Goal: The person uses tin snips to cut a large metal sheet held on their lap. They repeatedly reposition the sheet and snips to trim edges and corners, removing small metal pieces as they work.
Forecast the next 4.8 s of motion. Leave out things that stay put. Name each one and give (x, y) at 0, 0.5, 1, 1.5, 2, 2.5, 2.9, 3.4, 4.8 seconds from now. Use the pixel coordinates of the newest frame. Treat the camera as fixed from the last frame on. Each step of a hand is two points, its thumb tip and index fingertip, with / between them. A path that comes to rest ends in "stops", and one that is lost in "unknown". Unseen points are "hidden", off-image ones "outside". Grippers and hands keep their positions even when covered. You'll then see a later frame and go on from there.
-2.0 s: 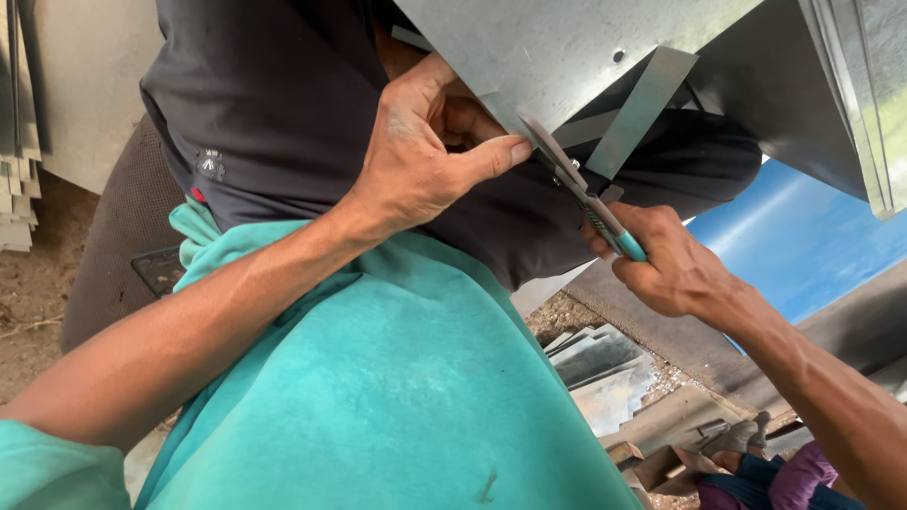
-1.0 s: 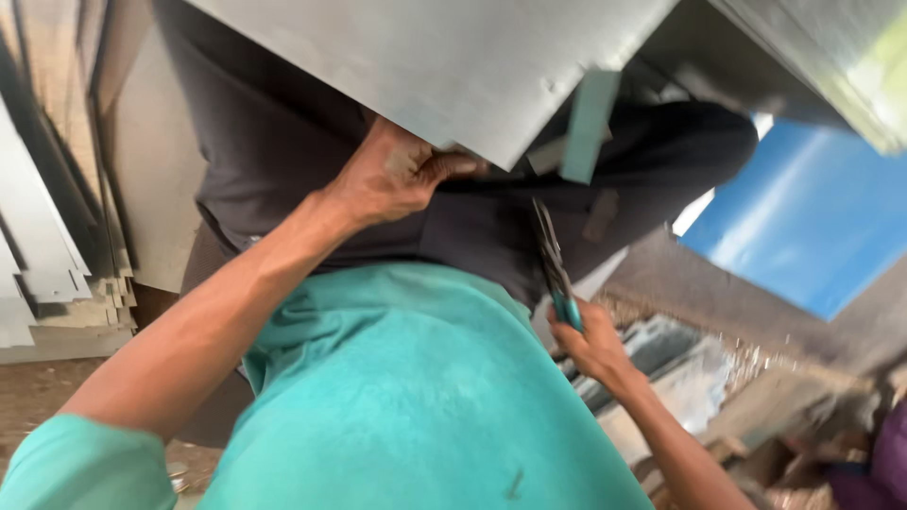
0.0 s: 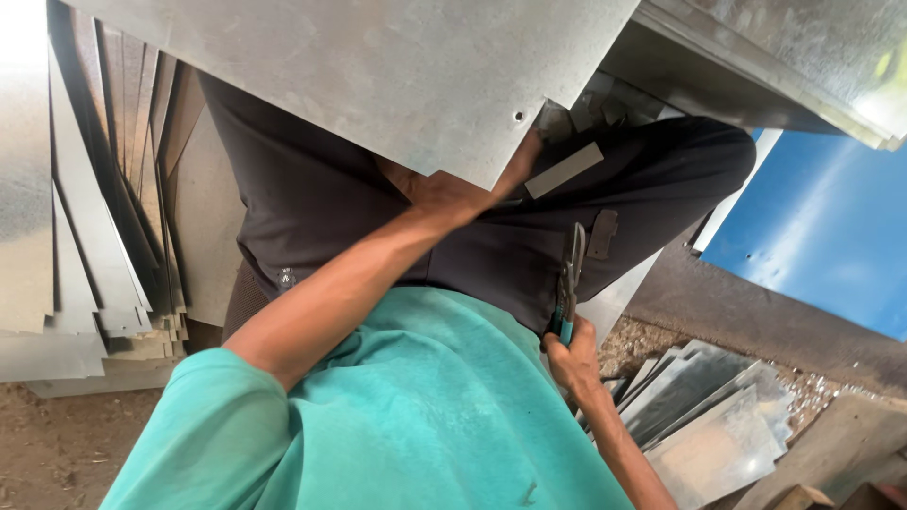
large galvanized metal sheet: (383, 57) (343, 16) (467, 55) (453, 64) (467, 72) (471, 77) (467, 89) (394, 59) hidden
tin snips with teal handles: (570, 283) (583, 285) (561, 239) (565, 244) (601, 286) (581, 220) (590, 218) (531, 197) (613, 188)
left hand: (603, 127)/(589, 68) (463, 142)/(470, 136) (597, 149)/(606, 161) (590, 157)/(599, 167) (320, 59)/(348, 64) (493, 112)/(505, 116) (498, 118)/(500, 118) (561, 124)/(573, 112) unknown
right hand: (548, 329)/(550, 330) (567, 339)/(558, 332) (539, 311)/(528, 279) (533, 306)/(522, 288) (570, 331)/(555, 322) (596, 296)/(574, 260) (627, 268)/(612, 268) (459, 257)/(459, 245) (550, 248)/(538, 234)

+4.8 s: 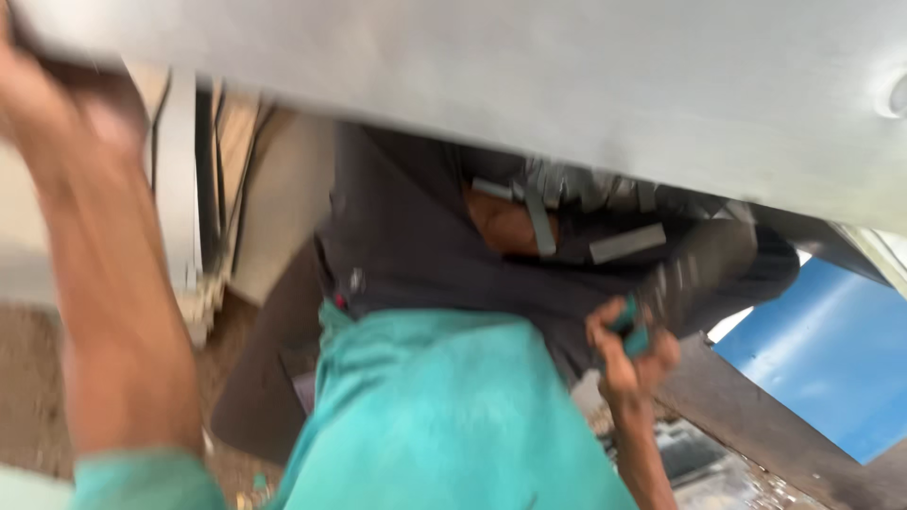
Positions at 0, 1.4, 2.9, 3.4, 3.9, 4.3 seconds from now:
large galvanized metal sheet: hidden (470, 106) (410, 101) (439, 85) (438, 65) (491, 94)
tin snips with teal handles: (673, 283) (635, 207) (609, 359) stops
right hand: (604, 324)/(597, 309) (693, 258)/(682, 259) (597, 404)/(612, 381) (579, 244)/(597, 220) (554, 144)/(570, 100) (680, 240)/(687, 219)

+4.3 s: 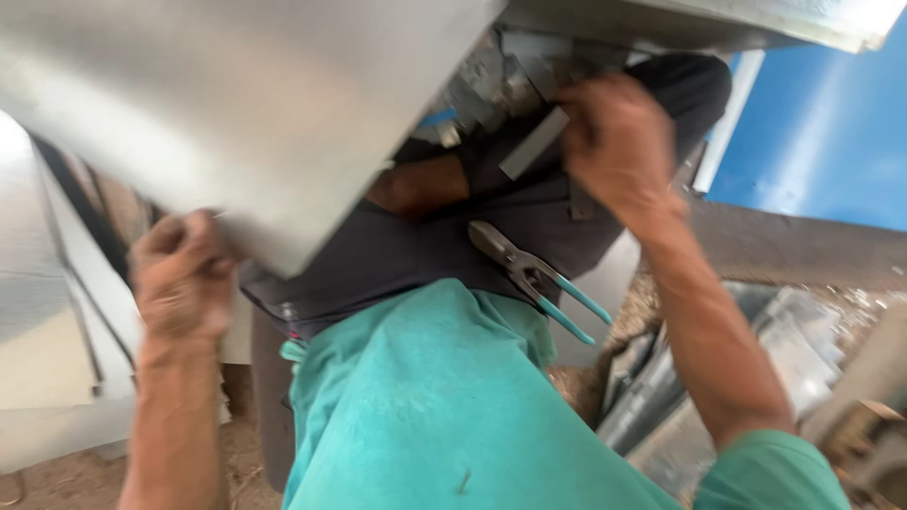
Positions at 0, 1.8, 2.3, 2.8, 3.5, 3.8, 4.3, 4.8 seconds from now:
large galvanized metal sheet: (248, 92) (344, 9) (349, 75) (322, 73) (448, 9) (478, 18) (472, 36) (471, 45)
tin snips with teal handles: (531, 276) (531, 276) (531, 276) (531, 276) (533, 280) (615, 227) (612, 165) (608, 164)
left hand: (220, 212)/(203, 241) (442, 124)/(448, 157) (442, 140)/(439, 182) (434, 145)/(448, 154) (572, 65)/(577, 80) (637, 63)/(641, 64) (624, 83)/(623, 69) (630, 79)/(626, 76)
right hand: (552, 118)/(548, 93) (535, 173)/(530, 160) (577, 44)/(576, 35) (498, 177)/(491, 151) (546, 331)/(554, 308) (556, 296)/(544, 267) (551, 256)/(544, 207) (548, 258)/(537, 238)

